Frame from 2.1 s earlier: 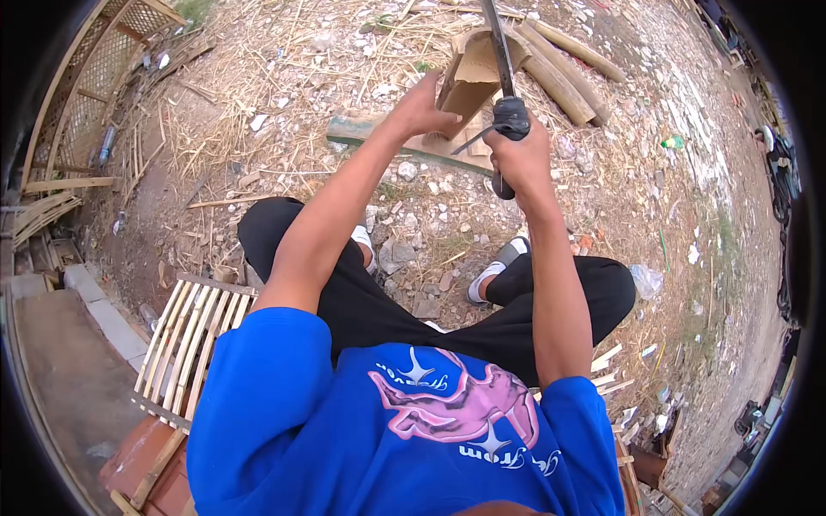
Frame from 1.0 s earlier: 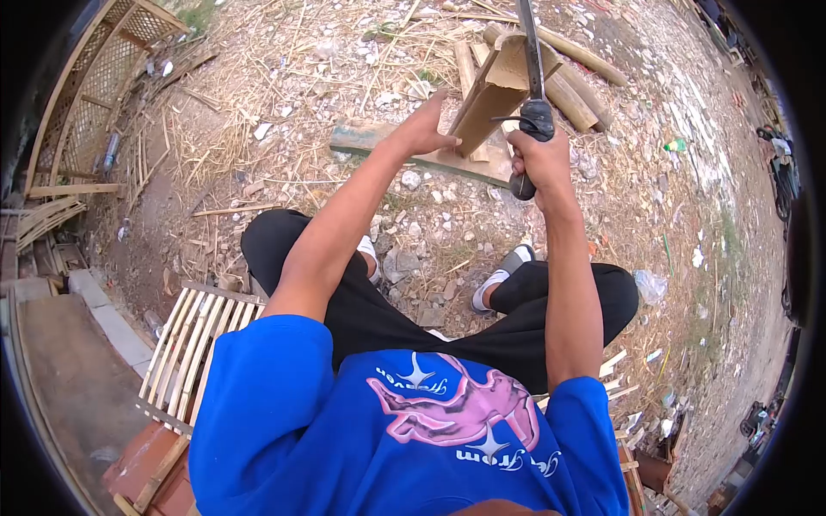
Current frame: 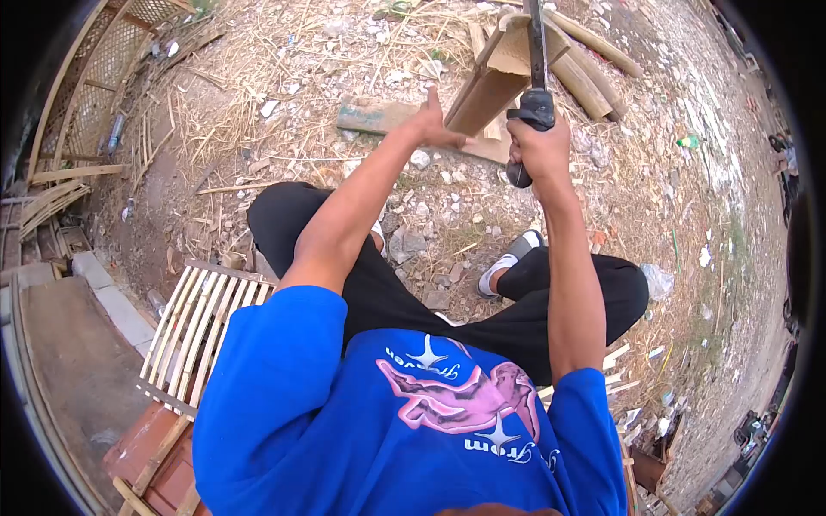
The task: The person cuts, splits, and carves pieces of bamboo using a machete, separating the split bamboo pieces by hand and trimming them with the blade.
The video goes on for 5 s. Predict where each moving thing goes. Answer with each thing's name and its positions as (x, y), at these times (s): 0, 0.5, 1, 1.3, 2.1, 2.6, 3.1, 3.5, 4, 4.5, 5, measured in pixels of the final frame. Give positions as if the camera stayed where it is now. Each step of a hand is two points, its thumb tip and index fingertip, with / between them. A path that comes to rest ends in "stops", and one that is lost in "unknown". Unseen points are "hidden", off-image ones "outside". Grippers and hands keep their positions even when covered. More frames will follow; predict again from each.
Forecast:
machete with black wrapped handle: (538, 71) (527, 43) (521, 79) (524, 82) (540, 100) (542, 98) (512, 84) (552, 80) (548, 77) (534, 90) (524, 68)
half-split bamboo section: (496, 77) (491, 57) (492, 81) (501, 82) (503, 95) (508, 87) (492, 79) (520, 79) (524, 85) (519, 88) (503, 76)
left hand: (477, 117)/(445, 69) (471, 73)/(468, 49) (449, 141)/(433, 94) (479, 117)/(472, 81) (476, 121)/(483, 94) (488, 114)/(489, 88) (495, 111)/(479, 84) (512, 125)/(521, 62) (515, 122)/(527, 71) (511, 128)/(518, 74) (502, 106)/(506, 74)
right hand: (508, 125)/(517, 117) (500, 110)/(508, 94) (495, 138)/(504, 125) (490, 144)/(503, 131) (538, 182)/(541, 163) (531, 169)/(534, 155) (487, 150)/(492, 131) (545, 156)/(548, 138) (546, 154)/(551, 143) (517, 156)/(523, 145) (501, 141)/(507, 128)

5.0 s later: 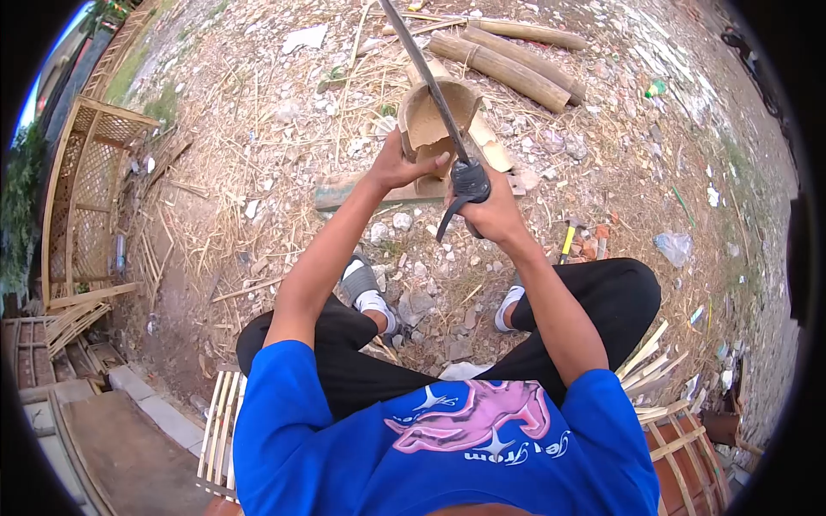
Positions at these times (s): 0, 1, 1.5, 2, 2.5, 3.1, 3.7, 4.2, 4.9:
machete with black wrapped handle: (445, 114) (480, 193) (479, 188) (472, 193) (467, 181) (457, 95) outside (410, 74) outside
half-split bamboo section: (432, 126) (465, 190) (462, 179) (456, 187) (450, 178) (413, 154) (427, 75) (372, 126) (404, 96)
left hand: (441, 160)/(436, 122) (525, 107)/(509, 77) (568, 92)/(572, 49) (591, 101)/(603, 63) (530, 63)/(534, 35) (290, 200)/(287, 187) (192, 244)/(180, 237) (158, 273)/(141, 267) (139, 259)/(128, 253)
right hand: (448, 201)/(451, 183) (475, 280)/(488, 260) (476, 275)/(490, 258) (472, 282)/(486, 265) (467, 264)/(485, 237) (490, 167)/(501, 147) outside (433, 119)/(444, 101) (505, 44)/(519, 32)

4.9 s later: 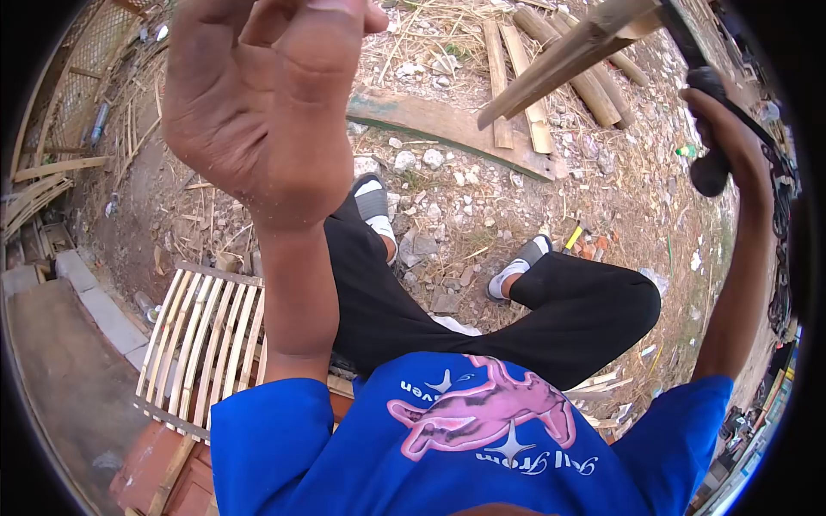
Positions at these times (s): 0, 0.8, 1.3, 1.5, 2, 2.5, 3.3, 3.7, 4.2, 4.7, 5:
machete with black wrapped handle: (688, 49) (582, 77) (582, 77) (578, 84) (595, 83) (598, 84) (568, 58) (553, 41) (576, 72) (616, 28) (760, 100)
half-split bamboo section: (568, 58) (541, 91) (562, 112) (561, 115) (578, 109) (577, 116) (522, 75) (516, 68) (521, 82) (544, 42) (598, 5)
left hand: outside (372, 23)/(375, 12) (356, 228)/(357, 234) (323, 167)/(309, 174) (323, 156)/(314, 162) (406, 140)/(389, 134) (437, 203)/(435, 190) (429, 192)/(427, 182) (411, 206)/(408, 192) (426, 190)/(423, 178) (430, 199)/(427, 187)
right hand: (682, 90)/(685, 85) (569, 114)/(573, 108) (573, 138)/(576, 127) (573, 144)/(576, 132) (586, 144)/(593, 135) (585, 159)/(591, 144) (557, 113)/(564, 114) (548, 97)/(559, 96) (611, 108)/(610, 95) (604, 63)/(606, 56) unknown

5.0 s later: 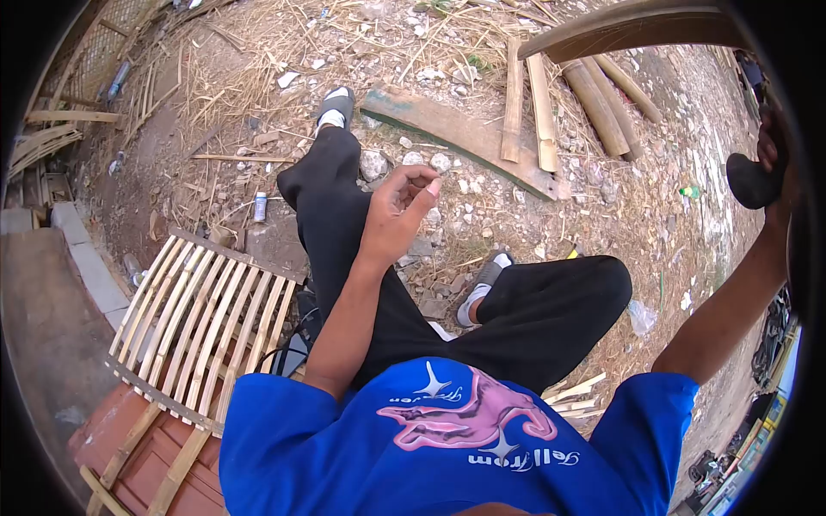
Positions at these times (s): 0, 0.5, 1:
machete with black wrapped handle: (764, 129) (598, 70) (622, 76)
half-split bamboo section: (619, 28) (552, 76) (561, 81)

